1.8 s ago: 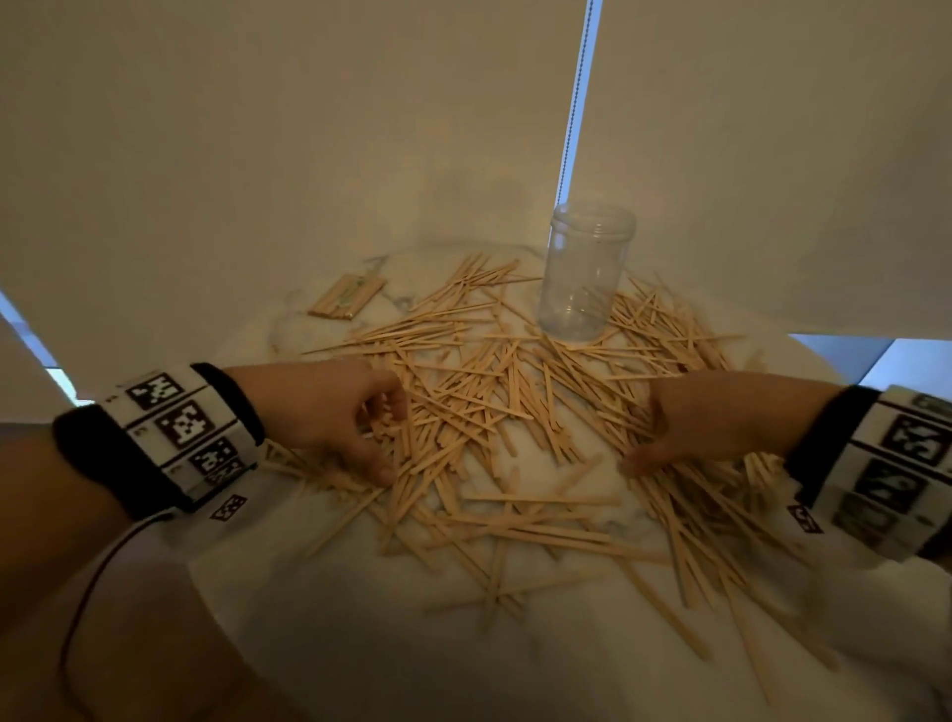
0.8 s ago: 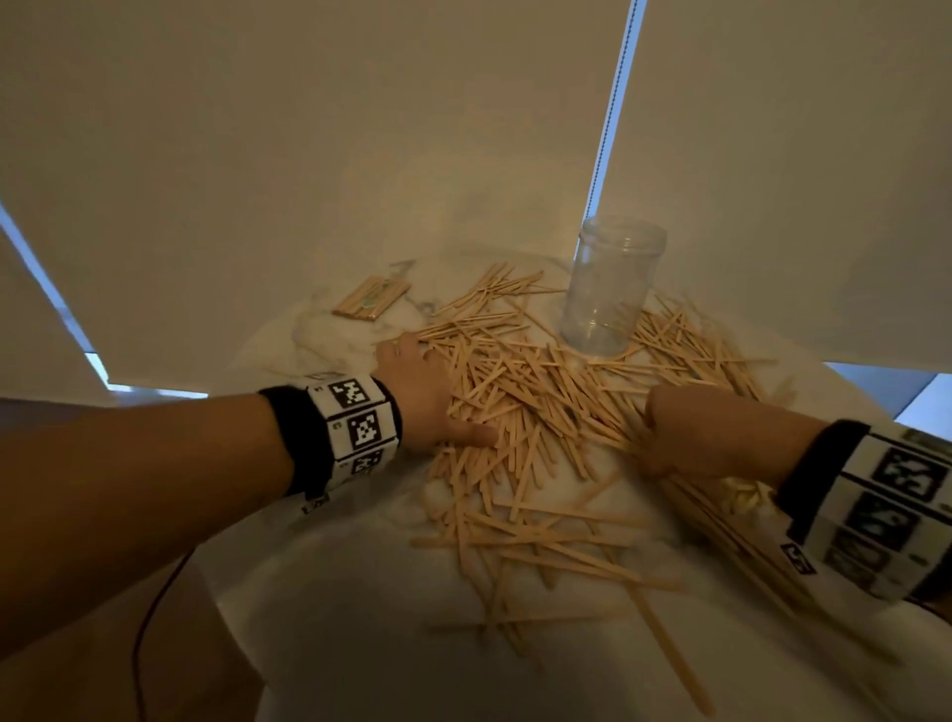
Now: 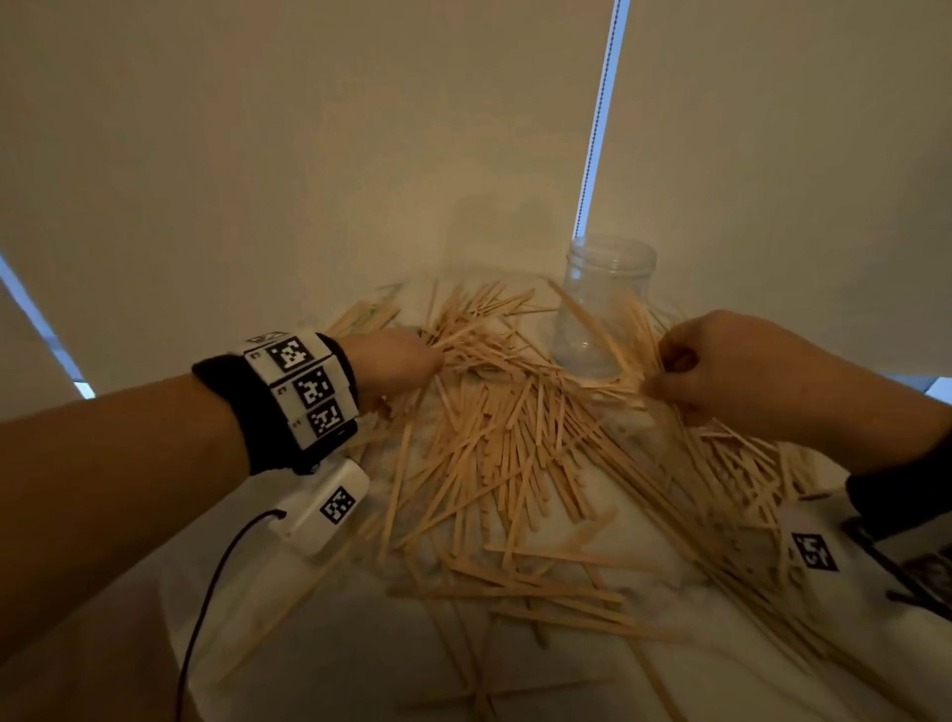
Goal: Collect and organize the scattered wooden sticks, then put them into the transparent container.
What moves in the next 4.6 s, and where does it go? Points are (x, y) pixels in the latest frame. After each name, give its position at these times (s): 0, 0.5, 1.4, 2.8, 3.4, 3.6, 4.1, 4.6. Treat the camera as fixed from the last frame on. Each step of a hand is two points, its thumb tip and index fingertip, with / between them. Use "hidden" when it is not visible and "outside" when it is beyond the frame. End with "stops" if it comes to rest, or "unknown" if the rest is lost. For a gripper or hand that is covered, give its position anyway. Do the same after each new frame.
bundle of wooden sticks: (424, 365) (455, 298) (523, 252) (477, 241) (519, 153) (534, 145) (504, 232) (522, 239)
left hand: (443, 352)/(428, 378) (455, 328)/(466, 326) (529, 272)/(542, 285) (490, 182)/(483, 205) (543, 140)/(551, 163) (561, 143)/(566, 163) (474, 132)/(477, 125) (480, 158)/(499, 151)
right hand: (642, 383)/(662, 396) (560, 313)/(570, 324) (538, 234)/(535, 283) (462, 365)/(482, 359) (516, 219)/(537, 224) (526, 224)/(525, 230) (507, 270)/(521, 303) (519, 283)/(550, 312)

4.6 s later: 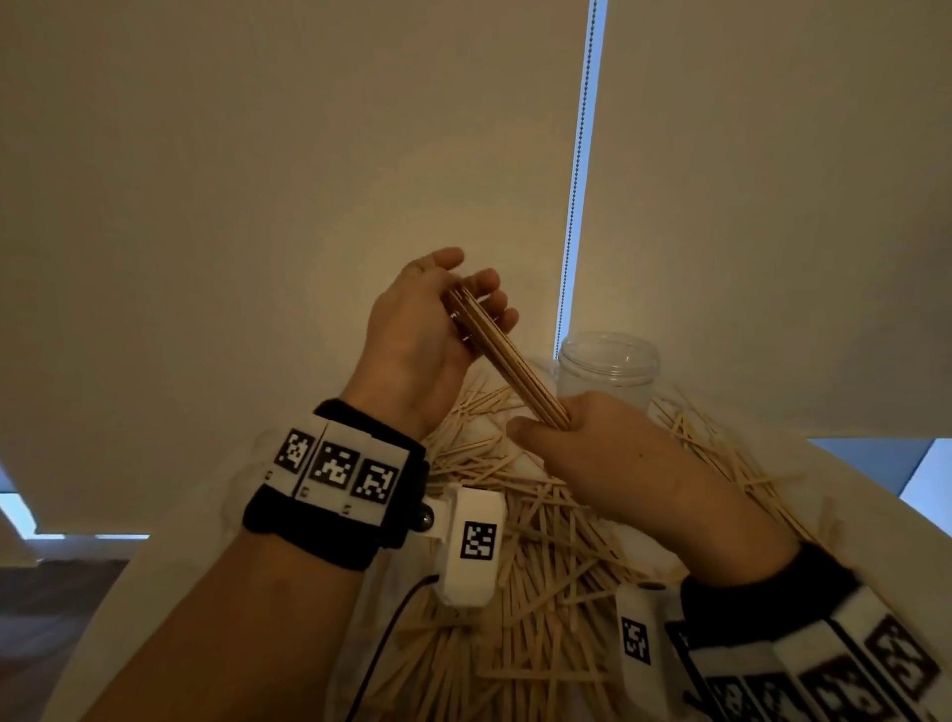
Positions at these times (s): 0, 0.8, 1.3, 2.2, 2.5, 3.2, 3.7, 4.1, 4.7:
bundle of wooden sticks: (509, 360) (548, 388) (559, 388) (628, 340) (671, 310) (685, 225) (641, 352) (594, 433) (594, 433)
left hand: (453, 270)/(475, 262) (535, 263)/(557, 306) (554, 310)/(515, 361) (558, 299)/(581, 349) (609, 404)/(562, 322) (623, 409)/(570, 340) (623, 413)/(571, 344) (615, 409)/(569, 345) (423, 656)/(304, 651)
right hand: (509, 414)/(551, 450) (519, 423)/(562, 450) (551, 422)/(577, 383) (676, 294)/(674, 341) (694, 261)/(706, 295) (728, 201)/(713, 230) (639, 312)/(656, 319) (577, 313)/(595, 325) (625, 680)/(762, 669)

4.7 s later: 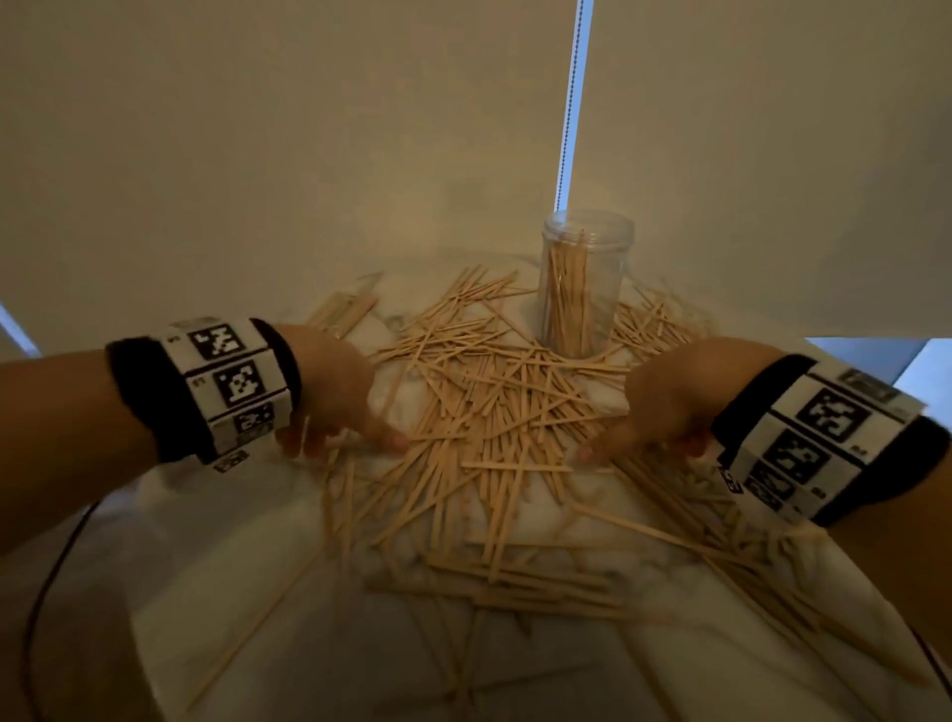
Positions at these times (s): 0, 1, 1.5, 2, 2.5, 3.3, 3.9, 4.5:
bundle of wooden sticks: hidden (420, 421) (412, 374) (429, 360) (492, 296) (502, 227) (581, 206) (542, 194)
left hand: (419, 445)/(328, 444) (454, 420)/(418, 414) (420, 382)/(415, 390) (423, 364)/(444, 351) (514, 264)/(532, 304) (506, 212)/(528, 235) (586, 207)/(598, 246) (552, 184)/(554, 234)
right hand: (572, 459)/(677, 451) (581, 435)/(606, 440) (594, 379)/(596, 383) (560, 329)/(565, 328) (503, 307)/(493, 313) (539, 224)/(530, 265) (582, 158)/(589, 132) (568, 202)/(554, 171)

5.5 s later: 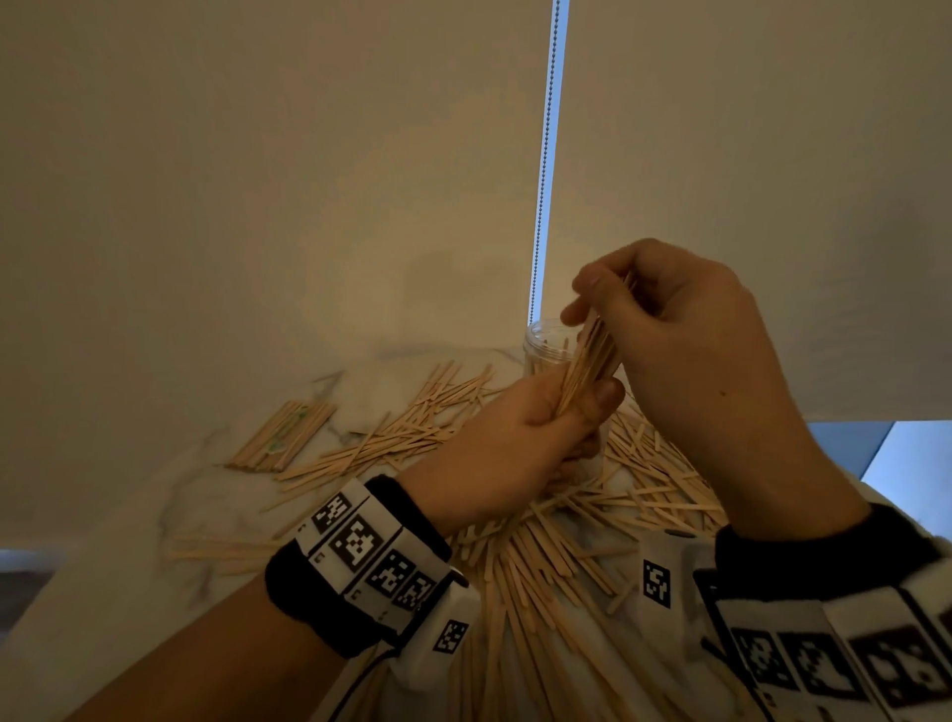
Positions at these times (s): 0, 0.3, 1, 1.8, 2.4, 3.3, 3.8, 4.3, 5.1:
bundle of wooden sticks: (586, 365) (473, 318) (461, 321) (540, 369) (488, 360) (556, 401) (569, 413) stops
left hand: (620, 385)/(592, 421) (497, 290)/(508, 320) (482, 291)/(465, 286) (518, 320)/(561, 332) (481, 313)/(480, 364) (595, 396)/(579, 362) (586, 407)/(585, 373) (501, 536)/(463, 518) outside
right hand: (599, 260)/(580, 272) (505, 338)/(549, 289) (481, 381)/(483, 400) (544, 379)/(553, 393) (509, 339)/(540, 367) (556, 337)/(565, 338) (542, 318)/(548, 332) (628, 482)/(664, 495) outside

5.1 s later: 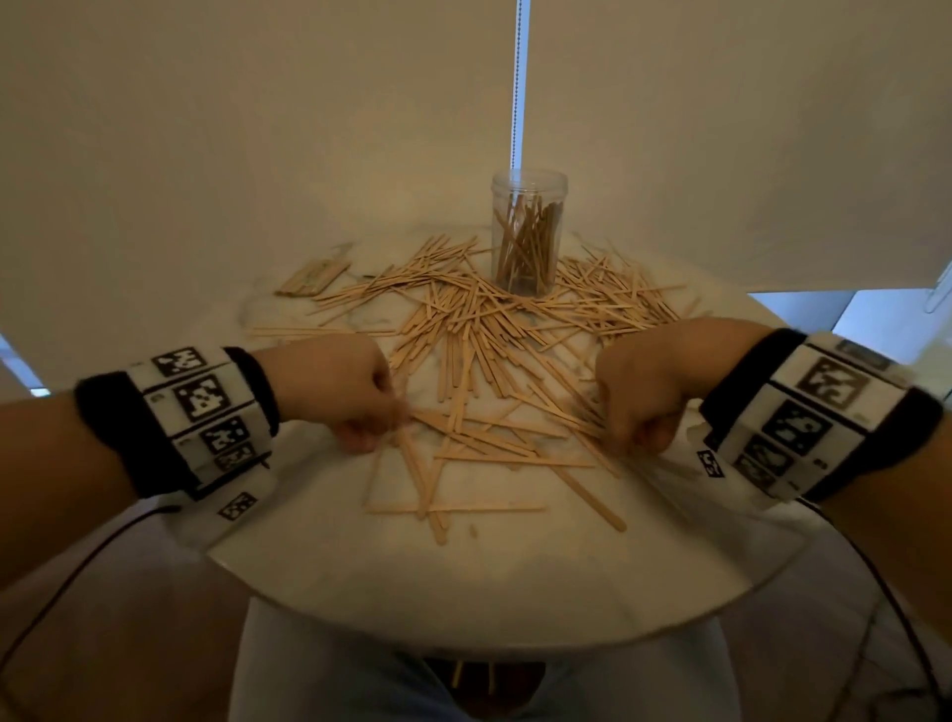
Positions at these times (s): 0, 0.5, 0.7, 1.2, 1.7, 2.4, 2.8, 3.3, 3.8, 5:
bundle of wooden sticks: (610, 439) (539, 425) (551, 399) (543, 380) (552, 358) (548, 280) (480, 239) (420, 173) (423, 164) (432, 146)
left hand: (419, 413)/(388, 425) (466, 413)/(437, 393) (452, 398)/(425, 388) (443, 384)/(422, 373) (437, 341)/(419, 349) (479, 195)/(466, 250) (516, 176)/(491, 272) (429, 157)/(448, 174) (442, 162)/(452, 190) (443, 116)/(447, 136)
right hand: (613, 452)/(638, 442) (510, 470)/(573, 431) (525, 426)/(573, 413) (548, 381)/(565, 379) (551, 367)/(567, 369) (544, 277)/(547, 292) (488, 237)/(484, 255) (445, 233)/(450, 206) (442, 280)/(466, 298) (448, 191)/(461, 222)

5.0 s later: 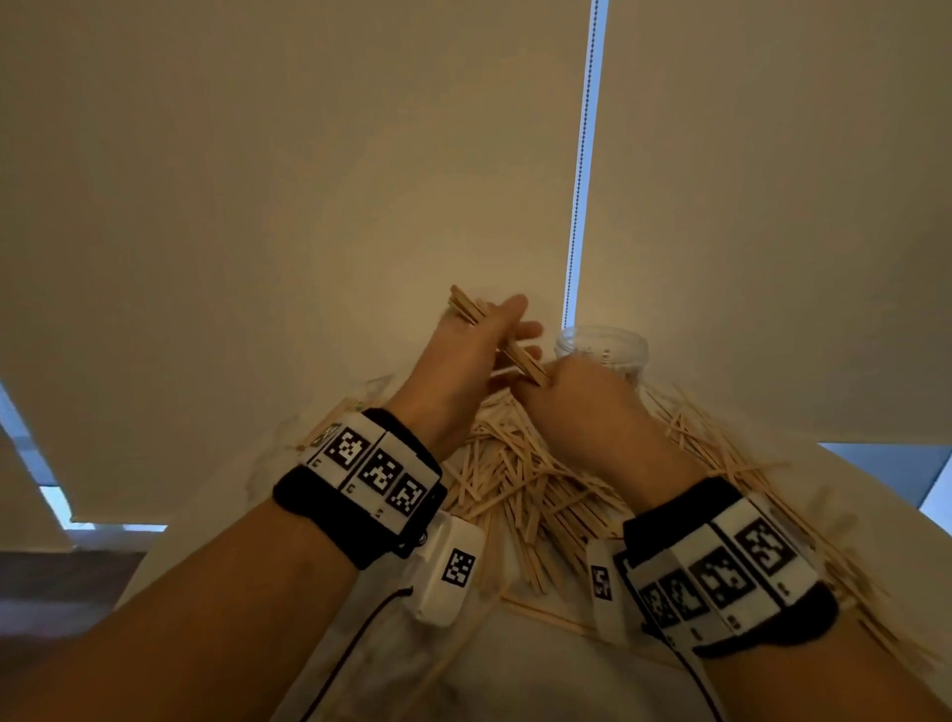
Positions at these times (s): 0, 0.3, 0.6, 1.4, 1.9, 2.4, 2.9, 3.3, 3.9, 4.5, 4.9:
bundle of wooden sticks: (501, 338) (528, 378) (550, 397) (569, 347) (659, 317) (623, 384) (599, 418) stops
bundle of wooden sticks: hidden hidden hidden hidden hidden hidden hidden (453, 501) (447, 481) (455, 487) (448, 479)
bundle of wooden sticks: hidden hidden hidden hidden hidden hidden hidden (583, 532) (579, 544) (581, 533) (576, 501)
left hand: (513, 293)/(513, 309) (520, 310)/(532, 338) (574, 365)/(549, 395) (540, 316)/(538, 346) (588, 364)/(539, 331) (612, 392)/(576, 331) (605, 417)/(543, 331) (479, 581)/(432, 535) (496, 506)/(437, 463) (456, 509)/(436, 510) (435, 473)/(427, 509)
right hand: (512, 374)/(527, 411) (537, 401)/(549, 423) (547, 415)/(547, 399) (598, 320)/(585, 341) (695, 288)/(687, 307) (618, 338)/(636, 331) (590, 311)/(607, 324) (536, 487)/(598, 501) (539, 552)/(577, 541) (580, 532)/(605, 549) (583, 505)/(602, 520)

